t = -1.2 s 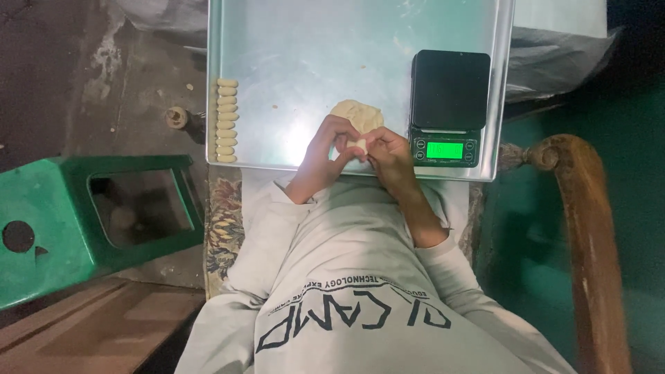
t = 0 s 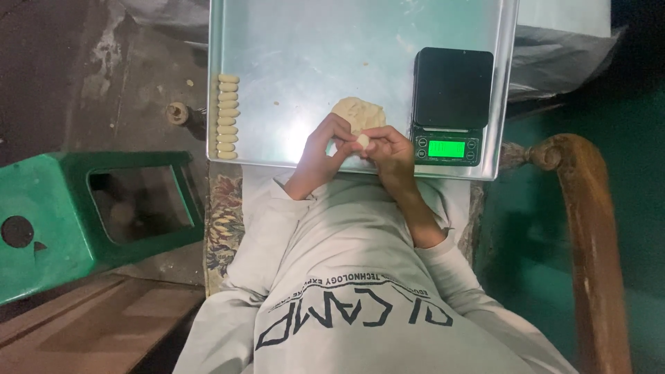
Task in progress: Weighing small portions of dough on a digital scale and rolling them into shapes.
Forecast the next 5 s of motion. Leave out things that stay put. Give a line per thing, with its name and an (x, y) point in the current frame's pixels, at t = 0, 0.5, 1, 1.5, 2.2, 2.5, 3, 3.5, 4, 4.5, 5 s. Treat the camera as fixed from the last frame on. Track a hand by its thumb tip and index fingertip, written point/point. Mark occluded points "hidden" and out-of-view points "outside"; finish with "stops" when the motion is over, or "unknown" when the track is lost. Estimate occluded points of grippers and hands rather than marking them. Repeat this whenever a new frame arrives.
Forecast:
small dough piece: (363, 140) (364, 145) (357, 143) (362, 150) (368, 150) (368, 152) (365, 156) (377, 156) stops
left hand: (362, 144)/(355, 140) (365, 146)/(360, 135) (368, 150)/(357, 133) (370, 159)/(369, 138) (366, 149)/(371, 143) (363, 152)/(367, 145) (362, 154)/(370, 148) (369, 156)/(372, 150) (372, 163)/(376, 151) stops
right hand: (373, 143)/(368, 137) (373, 136)/(372, 136) (366, 138)/(361, 137) (366, 146)/(355, 144) (359, 151)/(356, 148) (355, 155)/(353, 149) (356, 160)/(352, 145) (361, 155)/(357, 155) (357, 158)/(358, 166) (357, 163)/(356, 161) (354, 163)/(351, 162)

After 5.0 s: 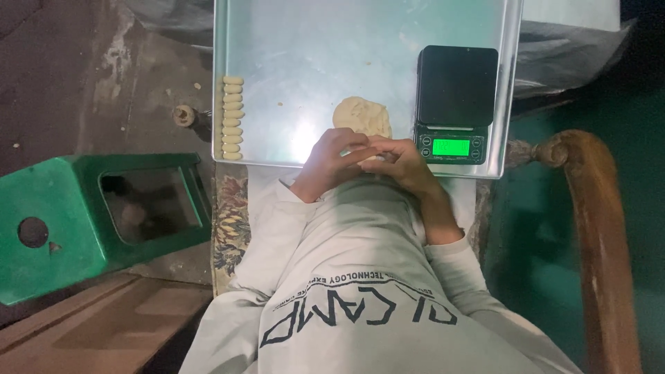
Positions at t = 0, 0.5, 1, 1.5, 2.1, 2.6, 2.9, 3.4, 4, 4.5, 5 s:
small dough piece: (376, 158) (376, 159) (378, 159) (376, 159) (378, 159) (378, 159) (378, 157) (371, 159) (309, 104) (263, 64) (233, 73)
left hand: (373, 158)/(380, 151) (371, 158)/(379, 152) (369, 157)/(379, 151) (371, 159)/(377, 153) (376, 155)/(383, 152) (375, 157)/(378, 153) (376, 158)/(380, 152) (369, 153)/(378, 151) (358, 142)/(342, 109) (333, 152)/(331, 125) (330, 150)/(328, 125)
right hand: (357, 162)/(355, 161) (363, 163)/(361, 161) (365, 165)/(362, 160) (363, 167)/(361, 159) (363, 168)/(360, 160) (363, 169)/(362, 162) (364, 163)/(363, 161) (361, 165)/(361, 162) (358, 104)/(355, 99) (259, 68)/(254, 59) (241, 73)/(236, 72)

